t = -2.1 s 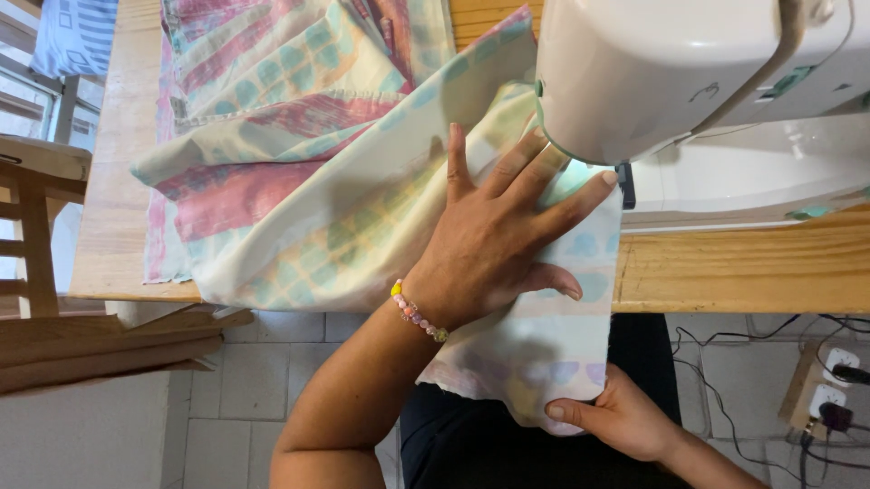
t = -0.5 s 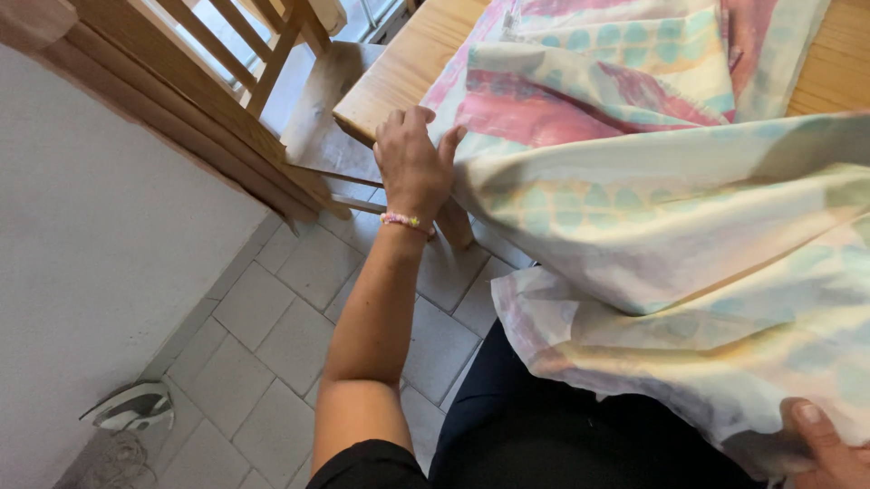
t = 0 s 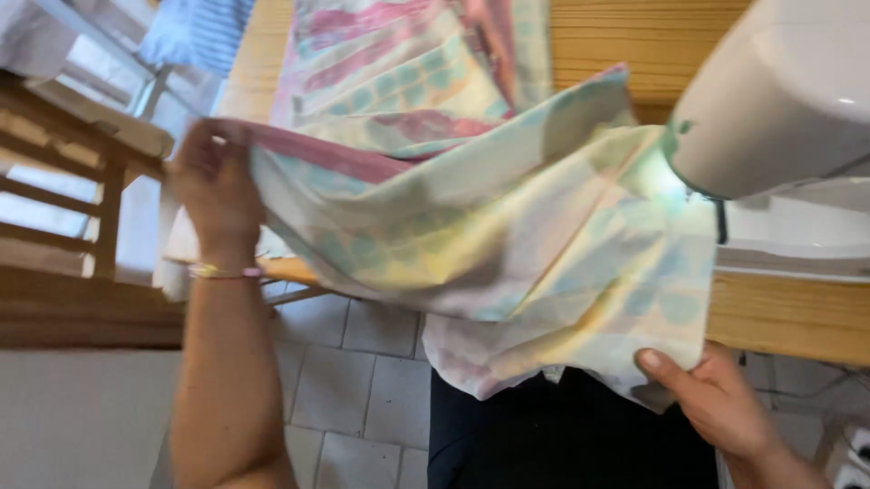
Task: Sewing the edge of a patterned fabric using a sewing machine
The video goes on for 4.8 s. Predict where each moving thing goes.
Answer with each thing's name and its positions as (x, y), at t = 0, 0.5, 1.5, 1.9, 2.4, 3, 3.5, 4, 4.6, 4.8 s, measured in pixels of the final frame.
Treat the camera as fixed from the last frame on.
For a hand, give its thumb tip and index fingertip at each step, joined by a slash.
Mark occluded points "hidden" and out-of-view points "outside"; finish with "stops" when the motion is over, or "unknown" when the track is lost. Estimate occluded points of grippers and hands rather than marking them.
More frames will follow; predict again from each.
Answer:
pastel patterned fabric piece: (496, 238) (477, 187) (476, 227) (465, 217) (473, 208) (490, 209) stops
left hand: (235, 131)/(238, 137) outside (285, 96)/(276, 111) (263, 145)/(251, 174) (344, 140)/(329, 111) (699, 328)/(709, 230) (697, 331)/(711, 232) (692, 329)/(711, 229) (698, 349)/(713, 233) (691, 345)/(710, 230)
right hand: (650, 351)/(636, 315) (621, 363)/(594, 343) (625, 400)/(605, 385) (619, 419)/(605, 408) (618, 427)/(603, 423) (623, 467)/(602, 461) (626, 463)/(597, 450) (629, 456)/(597, 439) (628, 443)/(598, 438) (629, 443)/(596, 430)

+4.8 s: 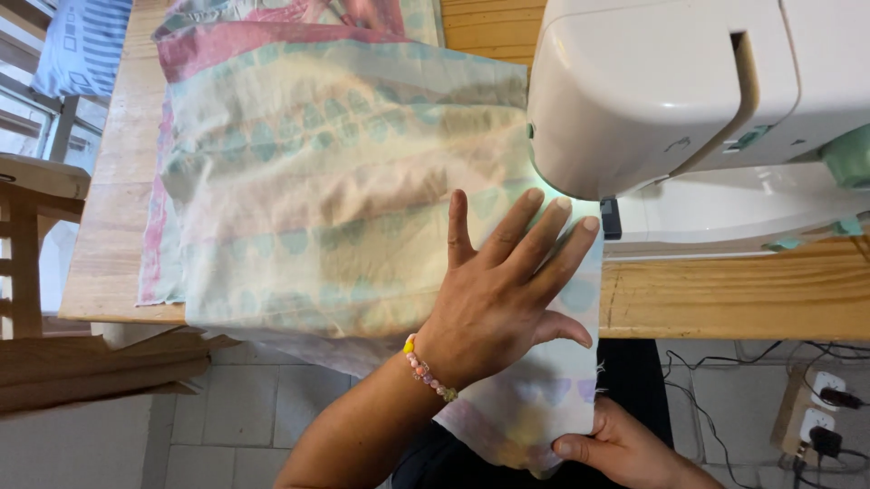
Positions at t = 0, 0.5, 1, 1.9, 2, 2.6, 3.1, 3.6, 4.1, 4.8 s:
left hand: (594, 346)/(589, 227) (582, 342)/(592, 228) (580, 337)/(591, 225) (592, 344)/(596, 225) (593, 349)/(594, 232) (586, 340)/(593, 225) (587, 333)/(594, 218) (584, 324)/(588, 218) (597, 348)/(591, 228) (580, 336)/(592, 222)
right hand: (557, 446)/(529, 434) (560, 443)/(530, 431) (561, 442)/(532, 434) (564, 436)/(537, 430) (565, 435)/(538, 434) (563, 434)/(535, 429) (563, 433)/(537, 433) (563, 428)/(541, 431) (561, 429)/(548, 443) (562, 426)/(540, 441)

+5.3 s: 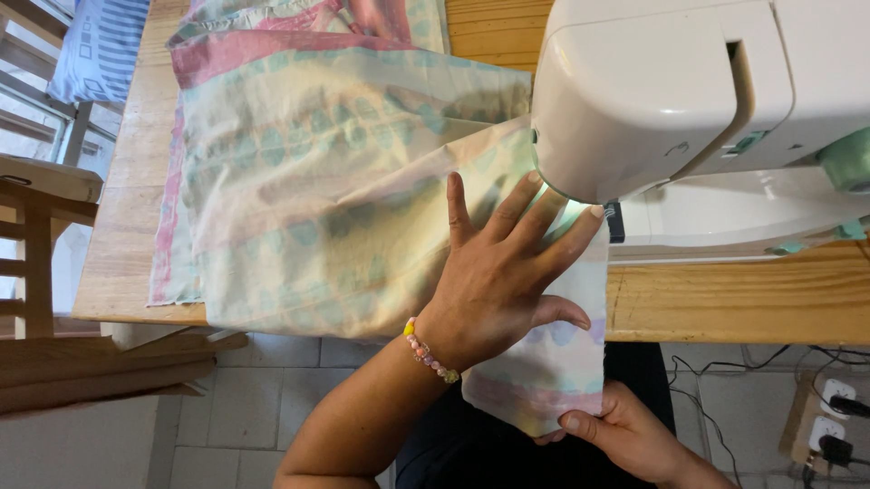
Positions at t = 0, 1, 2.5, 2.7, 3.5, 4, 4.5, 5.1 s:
right hand: (566, 418)/(544, 438) (562, 409)/(545, 431) (558, 402)/(533, 409) (558, 401)/(531, 405) (555, 397)/(530, 406) (555, 394)/(528, 395) (554, 389)/(526, 390) (549, 403)/(519, 380)

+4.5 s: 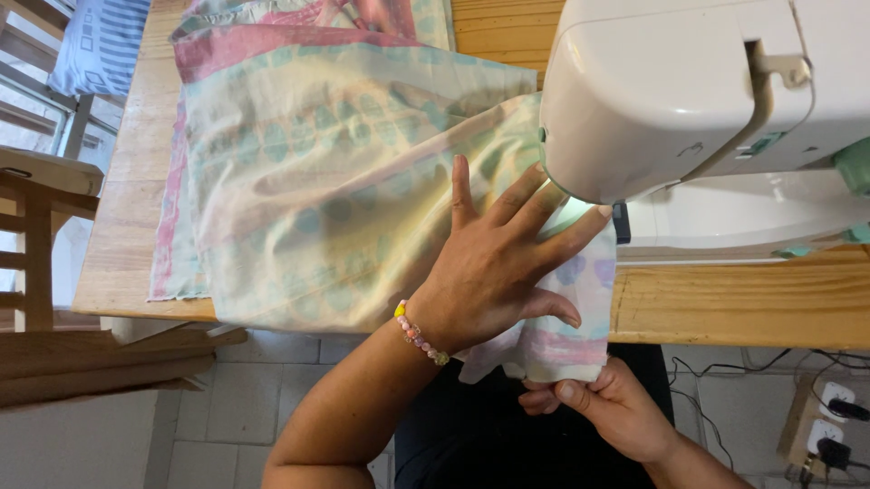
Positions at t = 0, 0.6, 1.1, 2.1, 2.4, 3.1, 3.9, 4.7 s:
pastel patterned fabric piece: (396, 192) (397, 188) (404, 214) (399, 214) (374, 224) (387, 186) (379, 212) (353, 209)
left hand: (584, 330)/(601, 216) (578, 321)/(601, 211) (551, 324)/(572, 210) (234, 336)/(246, 343) (165, 323)/(179, 355) (229, 205)/(186, 173) (537, 362)/(544, 346) (485, 357)/(499, 349)
right hand: (557, 389)/(529, 390) (552, 403)/(521, 379) (688, 292)/(677, 274) (612, 255)/(623, 281) (607, 283)/(603, 271) (563, 345)/(611, 366) (602, 362)/(626, 347) (508, 313)/(519, 291)

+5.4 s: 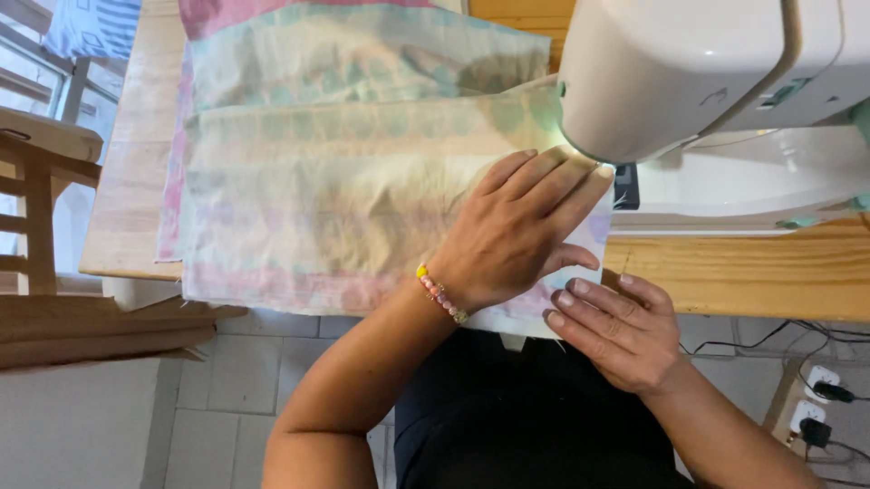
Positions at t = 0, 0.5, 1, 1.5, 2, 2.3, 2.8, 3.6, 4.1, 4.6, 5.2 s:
pastel patterned fabric piece: (385, 152) (398, 134) (397, 135) (398, 134) (400, 136) (400, 133) stops
left hand: (605, 269)/(605, 177) (602, 274)/(612, 177) (602, 266)/(612, 175) (601, 261)/(612, 171) (601, 258)/(613, 169) (600, 260)/(614, 179) (598, 261)/(608, 179) (593, 241)/(609, 172) (595, 256)/(609, 170) (593, 248)/(614, 171) (601, 272)/(620, 177)
right hand: (573, 322)/(551, 316) (578, 323)/(565, 323) (577, 319)/(565, 316) (582, 310)/(566, 308) (592, 308)/(570, 303) (588, 305)/(570, 301) (592, 305)/(573, 301) (600, 306)/(575, 295) (630, 268)/(636, 247) (599, 279)/(589, 249) (607, 278)/(588, 256)

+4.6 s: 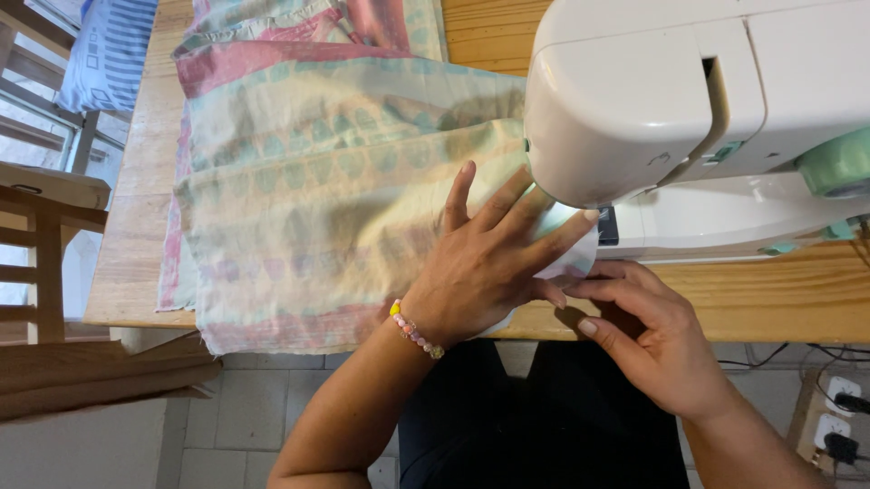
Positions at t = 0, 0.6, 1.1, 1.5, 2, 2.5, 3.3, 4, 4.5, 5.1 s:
left hand: (574, 291)/(587, 218) (579, 319)/(592, 225) (564, 318)/(571, 311) (575, 316)/(584, 305) (573, 313)/(583, 299) (597, 340)/(586, 298) (573, 312)/(585, 306) (585, 320)/(591, 309) (589, 315)/(590, 302) (590, 311)/(580, 309)
right hand: (583, 320)/(572, 290) (591, 319)/(571, 298) (609, 300)/(592, 287) (620, 304)/(625, 294) (617, 304)/(625, 294) (622, 308)/(631, 289) (611, 310)/(624, 291) (603, 310)/(628, 286) (596, 314)/(612, 285) (593, 317)/(611, 290)

